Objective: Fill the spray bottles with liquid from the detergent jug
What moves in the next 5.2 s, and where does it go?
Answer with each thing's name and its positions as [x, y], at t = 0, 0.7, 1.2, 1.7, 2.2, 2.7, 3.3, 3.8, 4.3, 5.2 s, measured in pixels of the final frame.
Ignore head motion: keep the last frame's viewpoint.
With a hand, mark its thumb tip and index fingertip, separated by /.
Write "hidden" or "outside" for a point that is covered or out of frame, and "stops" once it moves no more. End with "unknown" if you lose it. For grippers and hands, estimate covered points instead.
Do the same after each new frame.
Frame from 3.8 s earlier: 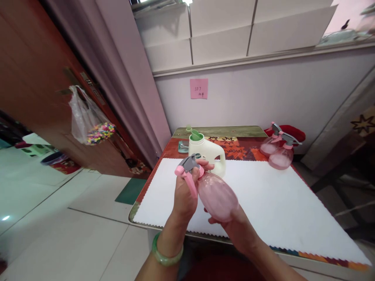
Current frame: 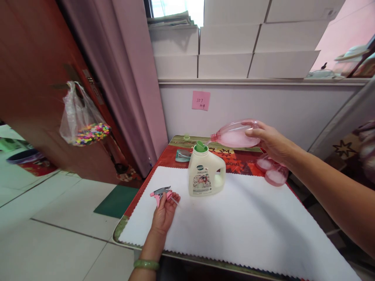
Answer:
pink translucent spray bottle: [237, 135] [237, 133] [235, 132] [234, 130] [231, 129] [227, 128] [219, 127] [216, 124] [219, 127] [237, 212]
pink and grey trigger spray head: [161, 192] [161, 192] [161, 192] [161, 192] [161, 192] [161, 192] [161, 192] [161, 192] [161, 192] [155, 187]
left hand: [166, 193]/[170, 192] [165, 193]/[170, 192] [166, 193]/[170, 192] [166, 193]/[169, 192] [166, 193]/[170, 192] [165, 193]/[170, 192] [166, 193]/[170, 192] [165, 193]/[170, 192] [166, 193]/[170, 192] [160, 180]/[166, 183]

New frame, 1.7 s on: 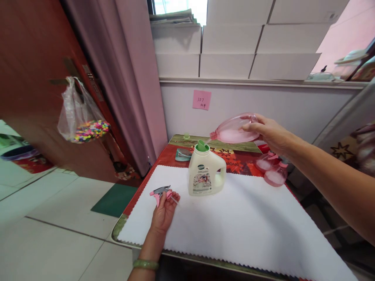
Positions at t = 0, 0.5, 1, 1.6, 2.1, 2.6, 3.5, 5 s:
pink translucent spray bottle: [236, 130] [233, 129] [229, 127] [222, 126] [218, 124] [222, 126] [238, 211] [231, 219]
pink and grey trigger spray head: [161, 190] [161, 191] [161, 191] [161, 191] [161, 191] [161, 191] [156, 185] [188, 184]
left hand: [166, 192]/[169, 191] [165, 192]/[170, 191] [165, 192]/[170, 191] [166, 192]/[170, 191] [165, 192]/[170, 191] [166, 192]/[170, 191] [160, 179]/[167, 182] [198, 186]/[207, 185]
right hand: [241, 127]/[239, 120] [236, 127]/[234, 119] [231, 127]/[229, 118] [220, 128]/[220, 113] [217, 126]/[215, 108] [222, 127]/[222, 115] [250, 224]/[243, 196] [219, 226]/[244, 214]

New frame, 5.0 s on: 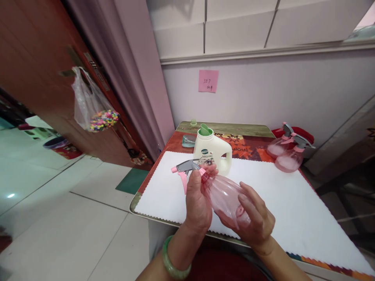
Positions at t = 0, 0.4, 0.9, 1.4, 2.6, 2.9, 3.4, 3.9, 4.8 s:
pink translucent spray bottle: [227, 200] [226, 200] [226, 202] [219, 199] [163, 166] [181, 153] [184, 149] stops
pink and grey trigger spray head: [187, 167] [181, 170] [185, 170] [177, 167] [176, 155] [191, 149] hidden hidden hidden
pink translucent spray bottle: [289, 161] [289, 161] [289, 161] [289, 161] [289, 161] [289, 161] [289, 161] [288, 157] [240, 206]
pink and grey trigger spray head: [302, 142] [302, 142] [302, 142] [302, 142] [302, 142] [302, 142] [302, 142] [301, 140] [222, 165]
left hand: [196, 168]/[206, 168] [191, 169]/[199, 168] [193, 173]/[203, 171] [189, 170]/[195, 168] [169, 173]/[158, 164] [184, 159]/[181, 146] [182, 169]/[166, 160] [182, 185]/[169, 178] [232, 172]/[233, 168]
right hand: [219, 205]/[242, 196] [219, 206]/[241, 200] [230, 203]/[225, 191] [226, 208]/[225, 184] [232, 197]/[234, 198] [232, 199]/[234, 200] [251, 184]/[249, 186] [276, 155]/[300, 155] [251, 206]/[228, 188]

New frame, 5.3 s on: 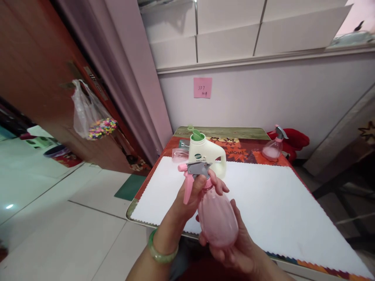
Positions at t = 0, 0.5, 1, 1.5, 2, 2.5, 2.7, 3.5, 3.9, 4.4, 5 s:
pink translucent spray bottle: [217, 218] [218, 206] [218, 201] [219, 204] [222, 200] [248, 160] [242, 142] [228, 130] [228, 126] [231, 124] [232, 122]
pink and grey trigger spray head: [196, 171] [190, 172] [187, 165] [191, 166] [164, 158] [165, 181] [163, 183] stops
left hand: [204, 174]/[215, 185] [201, 172]/[214, 179] [196, 164]/[209, 170] [200, 165]/[209, 172] [172, 152]/[183, 157] [166, 176]/[172, 179] [167, 180]/[173, 183] stops
right hand: [234, 200]/[197, 222] [239, 203]/[209, 198] [213, 220]/[228, 191] [237, 192]/[208, 198] [221, 215]/[231, 190] [249, 167]/[255, 152] [245, 144]/[249, 130] [227, 129]/[232, 118] [227, 127]/[232, 115] [230, 123]/[233, 111] [231, 122]/[235, 110]

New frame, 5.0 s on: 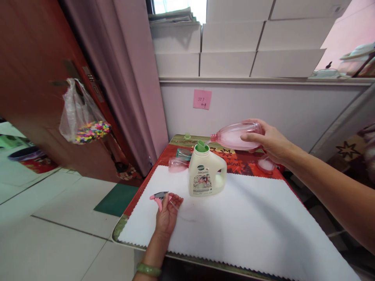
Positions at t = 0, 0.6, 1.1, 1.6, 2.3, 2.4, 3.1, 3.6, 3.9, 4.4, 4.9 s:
pink translucent spray bottle: [240, 136] [240, 134] [240, 132] [239, 131] [238, 128] [237, 128] [234, 128] [230, 129] [226, 128] [220, 128] [216, 125]
right hand: [240, 136]/[242, 124] [240, 136]/[242, 122] [238, 134]/[241, 120] [239, 133]/[241, 118] [238, 131]/[238, 115] [238, 131]/[238, 115] [233, 131]/[233, 114] [230, 133]/[229, 114] [227, 133]/[225, 114] [219, 134]/[216, 115] [216, 132]/[209, 111]

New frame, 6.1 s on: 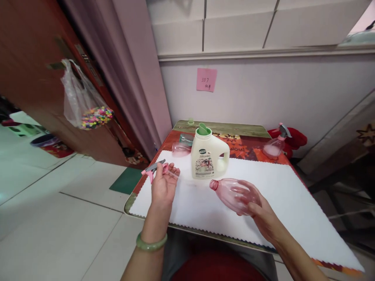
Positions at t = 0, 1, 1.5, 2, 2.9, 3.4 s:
pink translucent spray bottle: [237, 195] [230, 193] [227, 197] stops
pink and grey trigger spray head: [155, 168] [167, 166] [183, 168] [183, 170] [182, 174] [183, 174]
left hand: [159, 163]/[167, 166] [178, 161]/[184, 164] [190, 166]/[201, 166] [190, 167]/[203, 167] [187, 169]/[201, 171] [190, 170]/[204, 171]
right hand: [247, 200]/[239, 182] [234, 204]/[236, 179] [217, 210]/[241, 194] [219, 209]/[235, 212] [215, 209]/[237, 197] [215, 205]/[234, 203]

